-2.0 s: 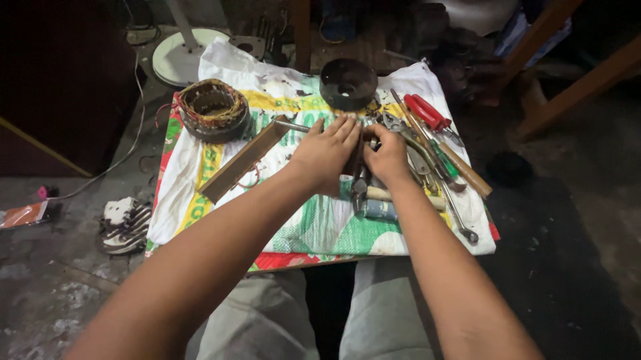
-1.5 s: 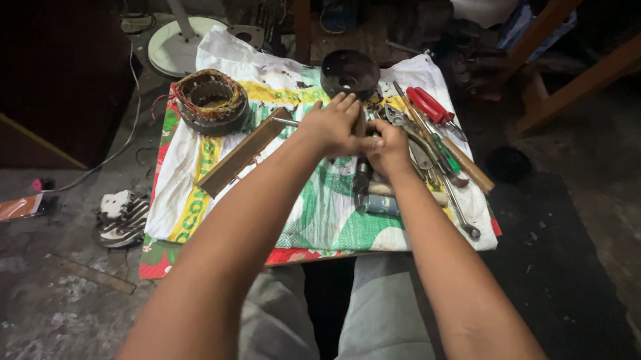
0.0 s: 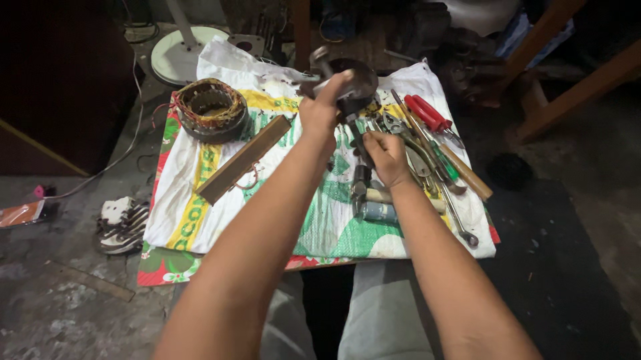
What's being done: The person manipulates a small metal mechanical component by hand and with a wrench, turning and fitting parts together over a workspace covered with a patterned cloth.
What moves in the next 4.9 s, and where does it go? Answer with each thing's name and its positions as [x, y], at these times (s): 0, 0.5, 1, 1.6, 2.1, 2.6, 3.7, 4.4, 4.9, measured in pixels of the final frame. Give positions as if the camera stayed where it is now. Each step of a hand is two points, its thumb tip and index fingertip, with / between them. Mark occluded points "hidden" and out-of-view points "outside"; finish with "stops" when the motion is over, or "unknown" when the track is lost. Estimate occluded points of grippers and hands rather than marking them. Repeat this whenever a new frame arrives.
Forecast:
metal motor rotor with shaft: [343, 92] [331, 115] [334, 112] [326, 121] [326, 124] [328, 123] [343, 108] stops
dark brown sandpaper strip: [312, 92] [318, 132] [319, 138] [321, 138] [319, 139] [322, 138] [337, 139] [337, 139] [328, 135]
left hand: [345, 77]/[342, 82] [292, 110]/[322, 114] [309, 115]/[321, 119] [329, 129]/[332, 126] [335, 134]/[342, 125] [337, 134]/[347, 127] [360, 143]/[357, 137] [331, 132]/[313, 122] [304, 124]/[316, 130]
right hand: [362, 135]/[355, 145] [362, 135]/[362, 127] [359, 130]/[367, 132] [353, 139]/[358, 137] [354, 139]/[357, 140] [356, 147]/[359, 134] [366, 138]/[371, 128] [365, 137]/[372, 129] [360, 137]/[369, 130]

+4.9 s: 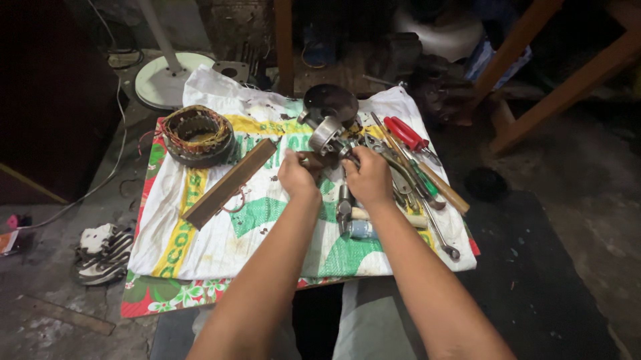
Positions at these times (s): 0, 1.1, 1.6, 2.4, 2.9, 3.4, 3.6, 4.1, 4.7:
metal motor rotor with shaft: [325, 134] [319, 143] [319, 145] [317, 145] [318, 150] [313, 158] [313, 158] [322, 160] [317, 161]
left hand: [290, 150]/[302, 155] [302, 155]/[308, 150] [297, 154]/[305, 147] [315, 161]/[321, 140] [321, 168]/[322, 133] [330, 199]/[318, 133] [343, 194]/[318, 132] [355, 165]/[328, 134] [329, 158]/[330, 136]
right hand: [344, 162]/[353, 155] [342, 161]/[346, 164] [341, 161]/[344, 167] [340, 162]/[344, 167] [338, 167]/[342, 172] [337, 169]/[340, 169] [338, 171]/[340, 172] [348, 183]/[346, 177] [341, 172]/[341, 165]

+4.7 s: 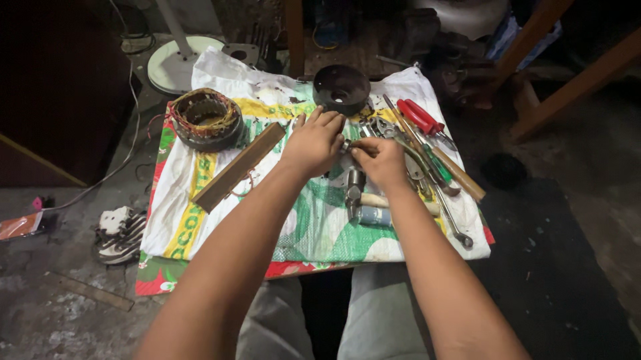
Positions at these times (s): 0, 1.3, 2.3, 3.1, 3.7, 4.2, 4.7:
metal motor rotor with shaft: [329, 140] [326, 139] [332, 135] [331, 141] [340, 148] [343, 150] [344, 152]
left hand: [340, 137]/[341, 115] [335, 137]/[328, 116] [338, 159]/[327, 122] [346, 162]/[326, 118] [355, 169]/[338, 126] [352, 175]/[339, 127] [353, 176]/[342, 125]
right hand: [353, 152]/[353, 145] [379, 140]/[381, 120] [352, 155]/[358, 140] [369, 153]/[366, 135] [369, 154]/[363, 140] [377, 149]/[376, 133] [375, 149]/[368, 140]

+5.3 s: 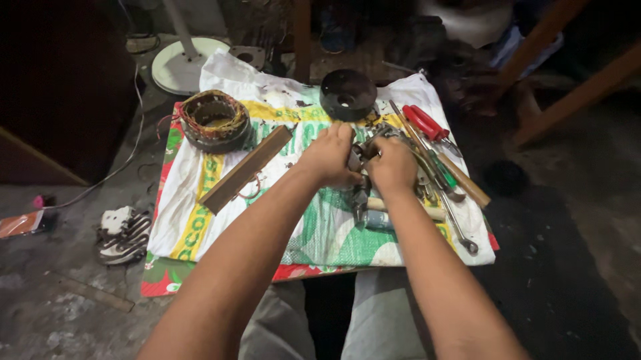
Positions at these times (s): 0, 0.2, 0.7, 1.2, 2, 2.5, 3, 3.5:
metal motor rotor with shaft: [351, 156] [354, 157] [349, 151] [338, 137] [363, 105] [344, 142] stops
left hand: [359, 182]/[349, 128] [358, 182]/[352, 133] [350, 166]/[345, 129] [340, 155]/[340, 115] [365, 126]/[362, 90] [337, 164]/[340, 128] [339, 157]/[345, 129] [337, 159]/[337, 129]
right hand: [377, 158]/[375, 148] [379, 156]/[377, 140] [393, 149]/[402, 134] [382, 146]/[386, 129] [383, 137]/[384, 131] [380, 147]/[377, 130] [373, 142]/[374, 138] [371, 149]/[366, 132]

